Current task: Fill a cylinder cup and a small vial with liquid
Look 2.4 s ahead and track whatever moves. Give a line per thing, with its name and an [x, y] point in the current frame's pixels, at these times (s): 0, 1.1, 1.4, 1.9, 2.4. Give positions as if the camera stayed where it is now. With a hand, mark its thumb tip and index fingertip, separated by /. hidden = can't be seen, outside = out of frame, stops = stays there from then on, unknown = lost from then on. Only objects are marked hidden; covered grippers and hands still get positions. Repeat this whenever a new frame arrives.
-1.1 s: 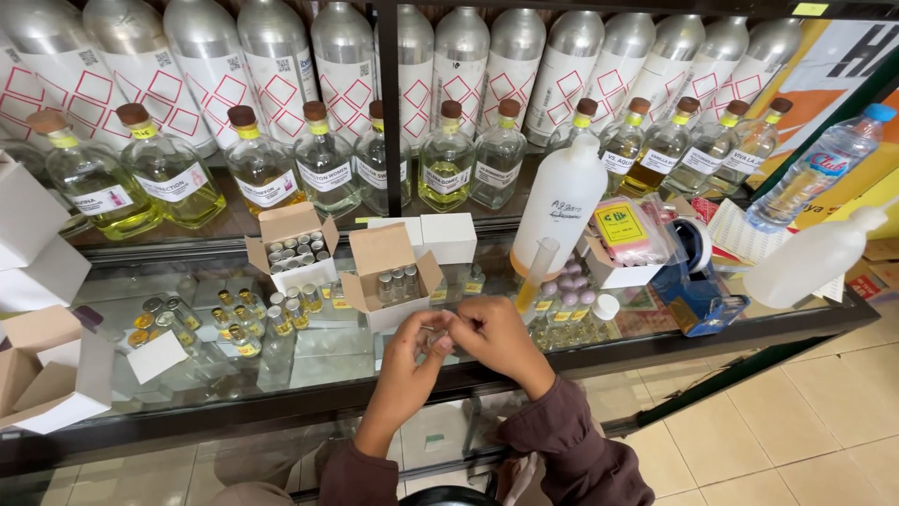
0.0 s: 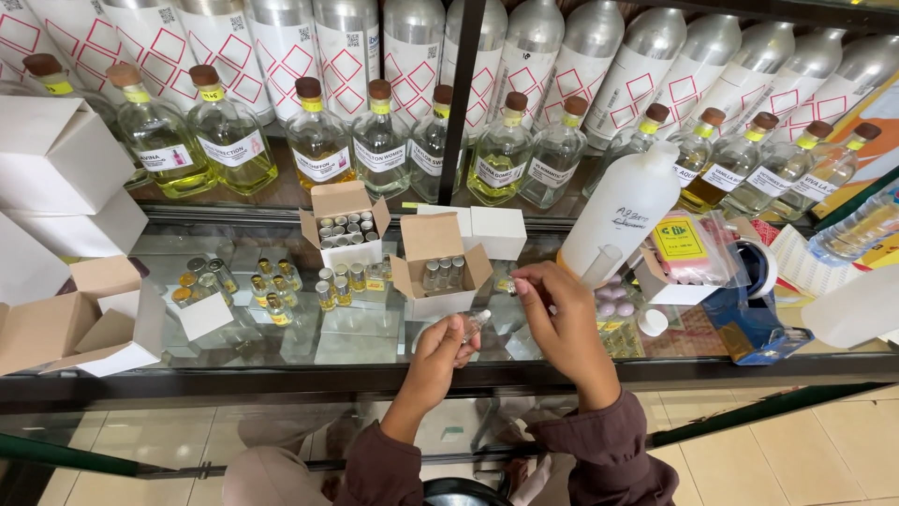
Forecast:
small clear glass vial: [473, 323] [479, 334] [477, 332] [486, 338] [471, 324]
small clear plastic vial plug: [486, 315] hidden hidden hidden [548, 317]
left hand: [456, 316]/[477, 345] [484, 337]/[496, 338] [484, 331]/[500, 329] [489, 340]/[504, 333] [470, 327]/[488, 330]
right hand: [517, 283]/[508, 280] [485, 309]/[499, 343] [484, 314]/[495, 341] [496, 314]/[510, 348] [548, 315]/[546, 319]

